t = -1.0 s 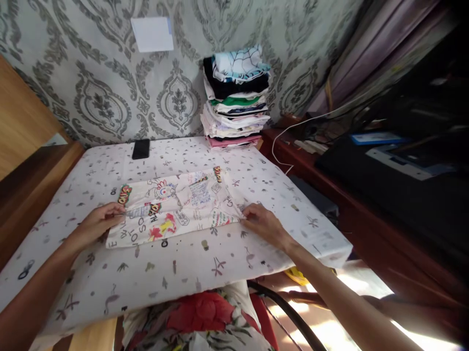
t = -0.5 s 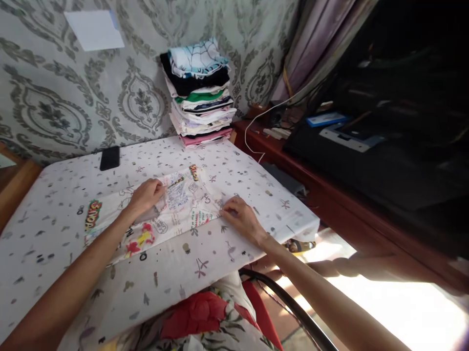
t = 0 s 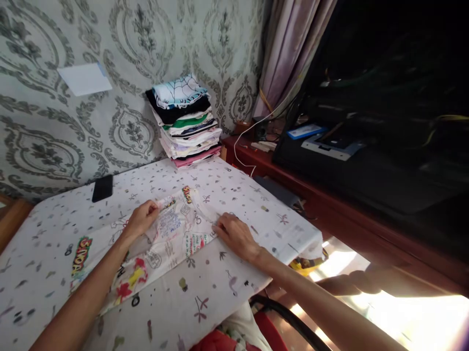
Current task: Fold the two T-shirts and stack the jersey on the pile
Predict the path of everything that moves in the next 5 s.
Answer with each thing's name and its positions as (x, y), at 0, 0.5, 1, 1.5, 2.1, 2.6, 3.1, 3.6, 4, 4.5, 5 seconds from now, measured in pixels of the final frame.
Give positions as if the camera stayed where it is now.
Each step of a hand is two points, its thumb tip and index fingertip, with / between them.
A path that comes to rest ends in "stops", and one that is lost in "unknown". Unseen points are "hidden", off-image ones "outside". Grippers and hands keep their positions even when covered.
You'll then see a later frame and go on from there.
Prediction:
left hand: (160, 209)/(157, 212) (166, 210)/(161, 213) (167, 208)/(166, 207) (91, 278)/(86, 281) (75, 292)/(75, 282) (68, 298)/(65, 283) (102, 297)/(95, 307) (166, 223)/(169, 212) (125, 234)/(127, 221) (82, 249)/(88, 236) unknown
right hand: (216, 227)/(220, 232) (221, 215)/(221, 232) (221, 232)/(222, 235) (179, 206)/(175, 203) (178, 204)/(177, 200) (173, 207)/(167, 197) (155, 261)/(150, 264) (182, 225)/(177, 218) (180, 226)/(177, 219) outside (69, 336)/(63, 327)

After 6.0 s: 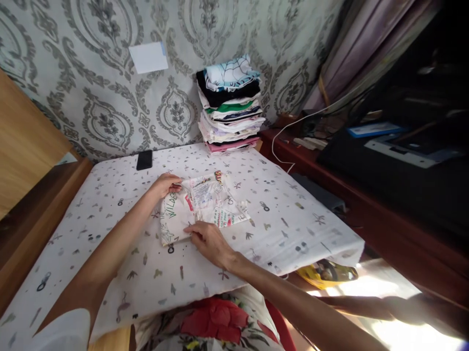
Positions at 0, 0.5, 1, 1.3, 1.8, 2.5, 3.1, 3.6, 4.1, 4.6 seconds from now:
white T-shirt with colorful cartoon print: (201, 206) (203, 205) (200, 208) (199, 207) (199, 209) (201, 201) (226, 202) (224, 196) (226, 202) (211, 204)
left hand: (185, 180)/(181, 180) (182, 175)/(181, 176) (180, 182)/(184, 180) (183, 179)/(184, 182) (179, 178)/(181, 178) (169, 179)/(164, 179) (223, 168)/(222, 169) (248, 212)/(245, 196) (214, 209)/(207, 194) (189, 200)/(192, 194)
right hand: (194, 233)/(183, 232) (203, 230)/(192, 228) (199, 198)/(197, 196) (198, 197)/(195, 200) (197, 201)/(195, 201) (187, 229)/(184, 230) (245, 211)/(245, 215) (226, 185)/(220, 181) (211, 177)/(210, 176) (237, 179)/(235, 183)

